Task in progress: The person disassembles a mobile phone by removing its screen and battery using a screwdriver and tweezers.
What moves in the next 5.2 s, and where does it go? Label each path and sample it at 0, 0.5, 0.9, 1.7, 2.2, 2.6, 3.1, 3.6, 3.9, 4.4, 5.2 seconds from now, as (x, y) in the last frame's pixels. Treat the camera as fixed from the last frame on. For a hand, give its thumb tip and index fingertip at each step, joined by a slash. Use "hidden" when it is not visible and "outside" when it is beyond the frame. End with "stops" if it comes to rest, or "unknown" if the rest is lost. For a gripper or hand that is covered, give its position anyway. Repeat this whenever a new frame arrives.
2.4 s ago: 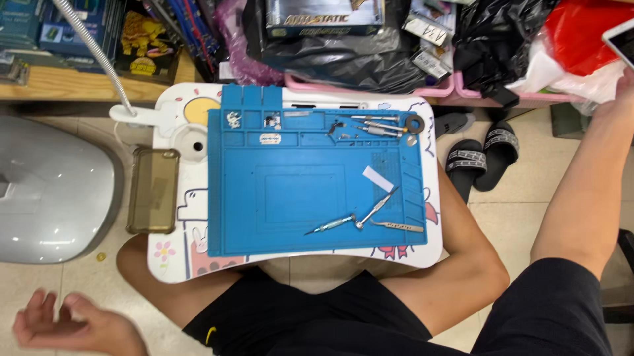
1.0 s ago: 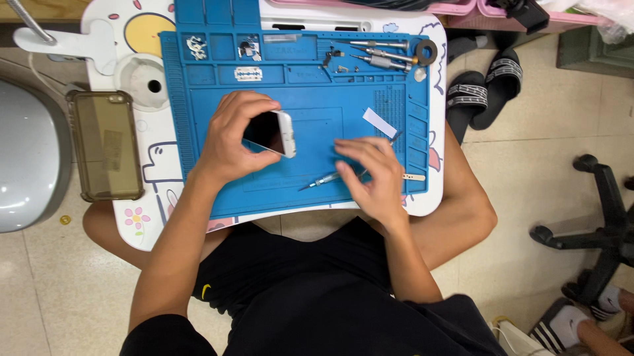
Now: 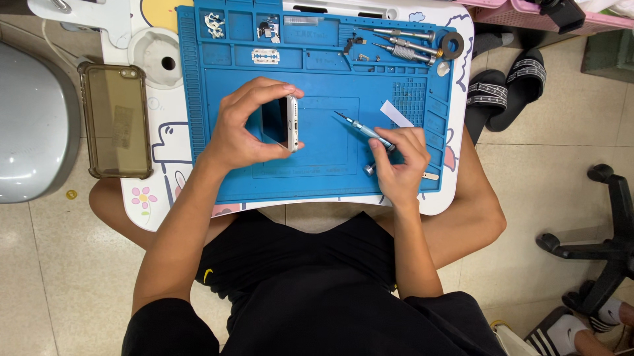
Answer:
white smartphone: (279, 123) (282, 126) (296, 133) (295, 127) (297, 128) (295, 129) (292, 134) (292, 136) (292, 137) (294, 138) (276, 109)
light blue screwdriver: (365, 131) (358, 122) (363, 127) (363, 127) (363, 127) (363, 125) (435, 103) (421, 106) stops
silver screwdriver: (371, 168) (371, 168) (395, 150) (424, 103) (438, 107) (410, 103) stops
double-edge razor blade: (265, 56) (265, 56) (265, 56) (265, 56) (265, 56) (265, 56) (265, 56) (264, 58) (264, 60) (286, 69) (334, 89)
left hand: (302, 139)/(296, 91) (309, 142)/(299, 100) (308, 155)/(320, 117) (309, 152)/(317, 117) (309, 152)/(318, 117) (309, 153)/(318, 120) (307, 153)/(314, 121) (308, 159)/(313, 122) (308, 161)/(313, 123) (308, 161)/(315, 123) (303, 130)/(289, 82)
right hand: (374, 135)/(374, 128) (369, 130)/(369, 125) (364, 179)/(367, 160) (413, 148)/(409, 137) (427, 144)/(426, 131) (367, 137)/(368, 131) (431, 109)/(441, 105) (257, 47)/(251, 47) (255, 42)/(247, 49) (270, 39)/(278, 48) (336, 83)/(333, 82)

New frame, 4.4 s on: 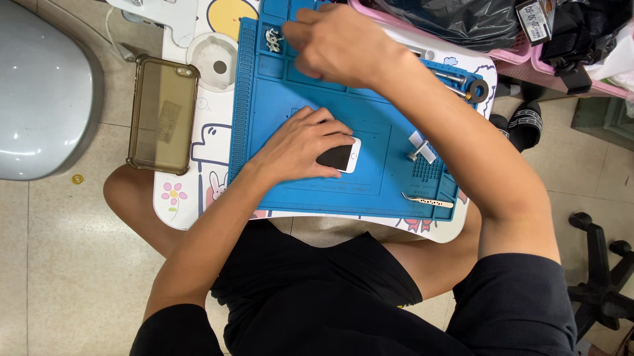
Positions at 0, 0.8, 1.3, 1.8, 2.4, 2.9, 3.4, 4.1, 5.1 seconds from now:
white smartphone: (329, 153) (329, 126) (317, 107) (321, 109) (320, 103) (321, 103) (318, 102) (320, 103) (328, 111)
double-edge razor blade: (337, 89) (388, 116) (345, 101) (344, 105) (340, 100) (340, 99) (339, 98) (339, 98) (347, 106)
left hand: (339, 177)/(353, 142) (347, 148)/(350, 103) (331, 113)/(316, 94) (327, 110)/(319, 102) (331, 105)/(312, 98) (331, 104)/(314, 96) (332, 104)/(309, 95) (330, 104)/(311, 97) (329, 110)/(320, 105)
right hand: (324, 59)/(332, 69) (396, 111)/(391, 110) (350, 99)/(347, 101) (350, 107)/(341, 108) (342, 101)/(340, 104) (340, 98)/(342, 106) (342, 94)/(350, 111) (349, 93)/(343, 98) (345, 106)/(350, 106)

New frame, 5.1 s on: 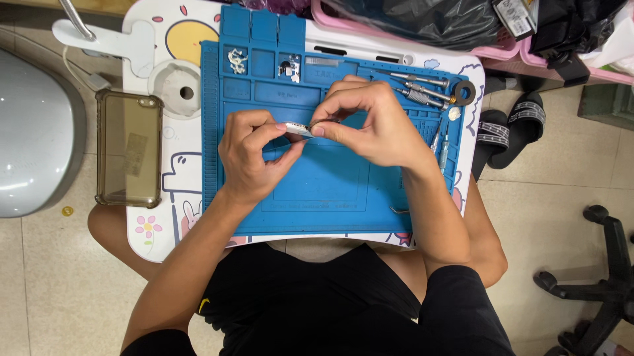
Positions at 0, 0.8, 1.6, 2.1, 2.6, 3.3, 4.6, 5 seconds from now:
left hand: (298, 130)/(282, 129) (298, 125)/(278, 116) (304, 132)/(292, 132) (302, 130)/(288, 126) (303, 133)/(289, 129) (300, 126)/(282, 117) (296, 126)/(271, 113) (295, 125)/(270, 114)
right hand: (307, 128)/(312, 128) (317, 115)/(315, 118) (321, 133)/(324, 135) (315, 128)/(315, 130) (312, 133)/(313, 135) (320, 120)/(319, 125) (321, 126)/(320, 131) (319, 127)/(321, 131)

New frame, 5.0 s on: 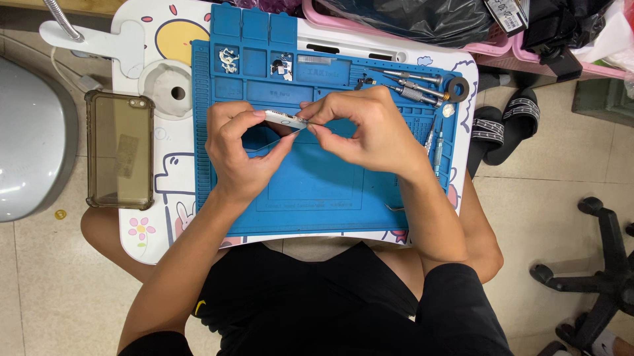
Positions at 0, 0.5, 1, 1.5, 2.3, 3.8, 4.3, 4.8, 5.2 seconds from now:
white smartphone: (280, 125) (280, 124) (278, 124) (272, 122) (286, 143) (306, 168) (302, 169) (300, 165) (263, 173)
double-edge razor blade: (307, 124) (305, 121) (306, 121) (304, 122) (319, 145) (336, 178) (331, 180) (332, 181) (355, 121)
left hand: (289, 125)/(262, 114) (290, 125)/(263, 114) (290, 126)/(261, 111) (290, 127)/(254, 106) (296, 143)/(282, 133) (311, 174)/(307, 166) (308, 175)/(301, 167) (309, 170)/(300, 165) (271, 175)/(264, 171)
right hand: (311, 126)/(313, 130) (309, 122)/(314, 132) (306, 124)/(308, 127) (306, 125)/(308, 129) (322, 144)/(319, 149) (340, 178)/(337, 183) (337, 177)/(338, 184) (338, 180)/(337, 184) (356, 118)/(356, 122)

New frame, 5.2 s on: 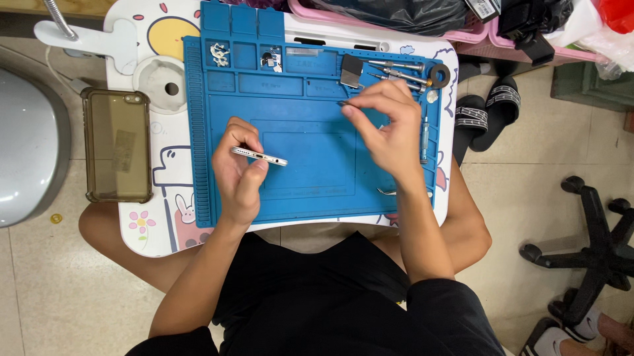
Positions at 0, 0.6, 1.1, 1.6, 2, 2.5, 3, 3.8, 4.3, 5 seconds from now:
white smartphone: (260, 156) (272, 157) (295, 147) (299, 154) (309, 151) stops
double-edge razor blade: (343, 104) (265, 86) stops
black VTECH holder: (353, 64) (353, 64) (352, 66) (353, 65) (333, 105) (323, 110) (296, 93) (302, 102) stops
thin dark metal pry card: (350, 78) (348, 76) (347, 75) (346, 88) (345, 100) (336, 109) (310, 94) (317, 101) (326, 99) (332, 100)
small black flex cable: hidden hidden hidden hidden (333, 119) (355, 90) (375, 63) (348, 77) stops
left hand: (267, 158)/(259, 155) (273, 162)/(272, 157) (292, 139)/(292, 139) (332, 149)/(326, 131) (332, 130)/(323, 101) (327, 128)/(320, 109) (303, 104)/(298, 89) (310, 112)/(300, 88) stops
right hand: (344, 101)/(344, 106) (270, 89)/(276, 68) (345, 79)/(351, 61) (342, 81)/(353, 63) (342, 101)/(339, 111) (338, 104)/(335, 100) (387, 57)/(384, 54) (325, 96)/(320, 101) (332, 92)/(327, 100) (340, 95)/(337, 103)

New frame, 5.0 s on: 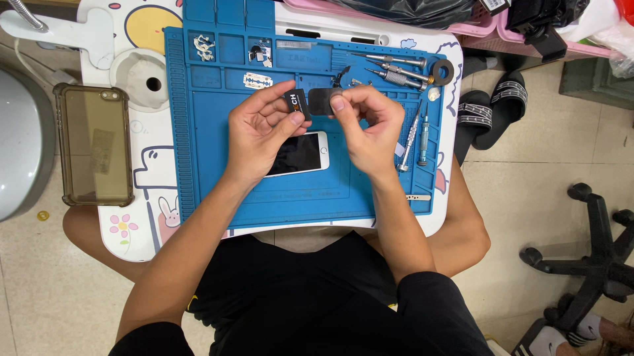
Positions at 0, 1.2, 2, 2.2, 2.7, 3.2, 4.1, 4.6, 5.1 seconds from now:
black VTECH holder: (296, 104) (303, 116) (295, 124) (296, 124) (296, 124) (298, 126) (302, 127) (379, 122) (412, 136)
thin dark metal pry card: (324, 101) (330, 104) (327, 118) (327, 120) (328, 120) (322, 126) (317, 125) (395, 121) (397, 134)
left hand: (302, 117)/(293, 83) (318, 138)/(302, 94) (311, 144)/(293, 103) (311, 145)/(293, 104) (311, 146)/(293, 105) (312, 147)/(295, 105) (312, 141)/(295, 103) (328, 171)/(327, 131) (311, 176)/(321, 136)
right hand: (333, 96)/(330, 104) (337, 99)/(335, 107) (332, 117)/(333, 125) (333, 118)/(334, 128) (333, 120)/(336, 128) (328, 124)/(330, 132) (319, 121)/(318, 133) (377, 123)/(379, 131) (399, 137)/(394, 139)

